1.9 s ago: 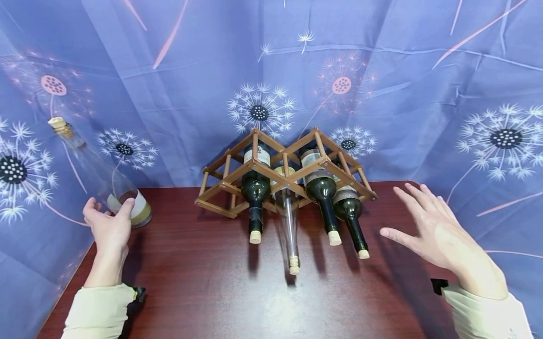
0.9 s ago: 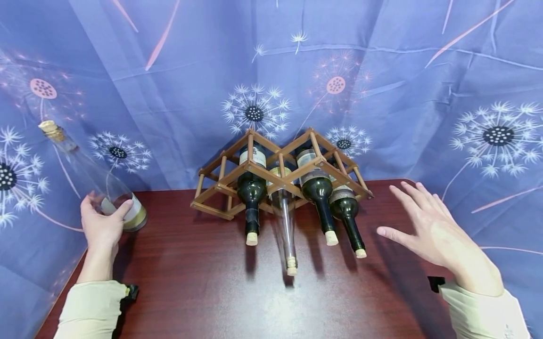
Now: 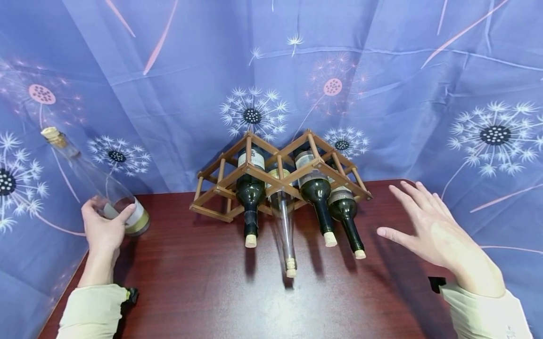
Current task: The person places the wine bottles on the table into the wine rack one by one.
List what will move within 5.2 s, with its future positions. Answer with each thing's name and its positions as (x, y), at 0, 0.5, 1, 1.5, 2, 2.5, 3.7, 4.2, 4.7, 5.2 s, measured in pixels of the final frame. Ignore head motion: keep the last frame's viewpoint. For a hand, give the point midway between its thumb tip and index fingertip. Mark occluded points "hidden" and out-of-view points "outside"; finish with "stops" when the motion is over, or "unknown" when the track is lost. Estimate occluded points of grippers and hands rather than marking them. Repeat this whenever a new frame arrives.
clear glass wine bottle with white and yellow label: (102, 189) (94, 184) (91, 177) (95, 174) (110, 171) (138, 169) (220, 177) (238, 178) (248, 175) (260, 170)
left hand: (119, 200) (117, 195) (124, 191) (132, 186) (146, 182) (175, 180) (249, 184) (269, 185) (264, 180) (243, 173)
right hand: (388, 209) (389, 209) (389, 209) (384, 207) (375, 204) (357, 199) (298, 194) (298, 190) (307, 185) (318, 180)

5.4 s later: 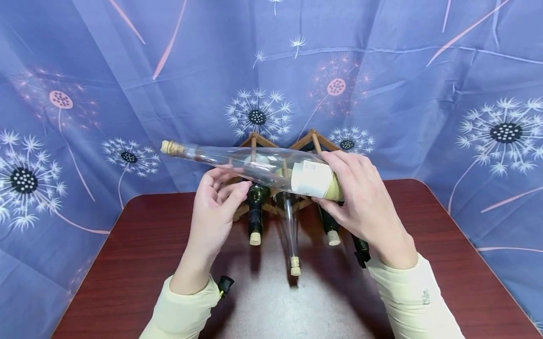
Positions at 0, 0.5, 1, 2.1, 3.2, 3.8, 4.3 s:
clear glass wine bottle with white and yellow label: (266, 168) (274, 167) (273, 179) (274, 187) (270, 163) (271, 150) (270, 145)
left hand: (243, 176) (222, 172) (235, 178) (234, 190) (231, 189) (248, 194) (264, 203)
right hand: (322, 177) (328, 175) (327, 180) (327, 183) (345, 162) (350, 162) (353, 162)

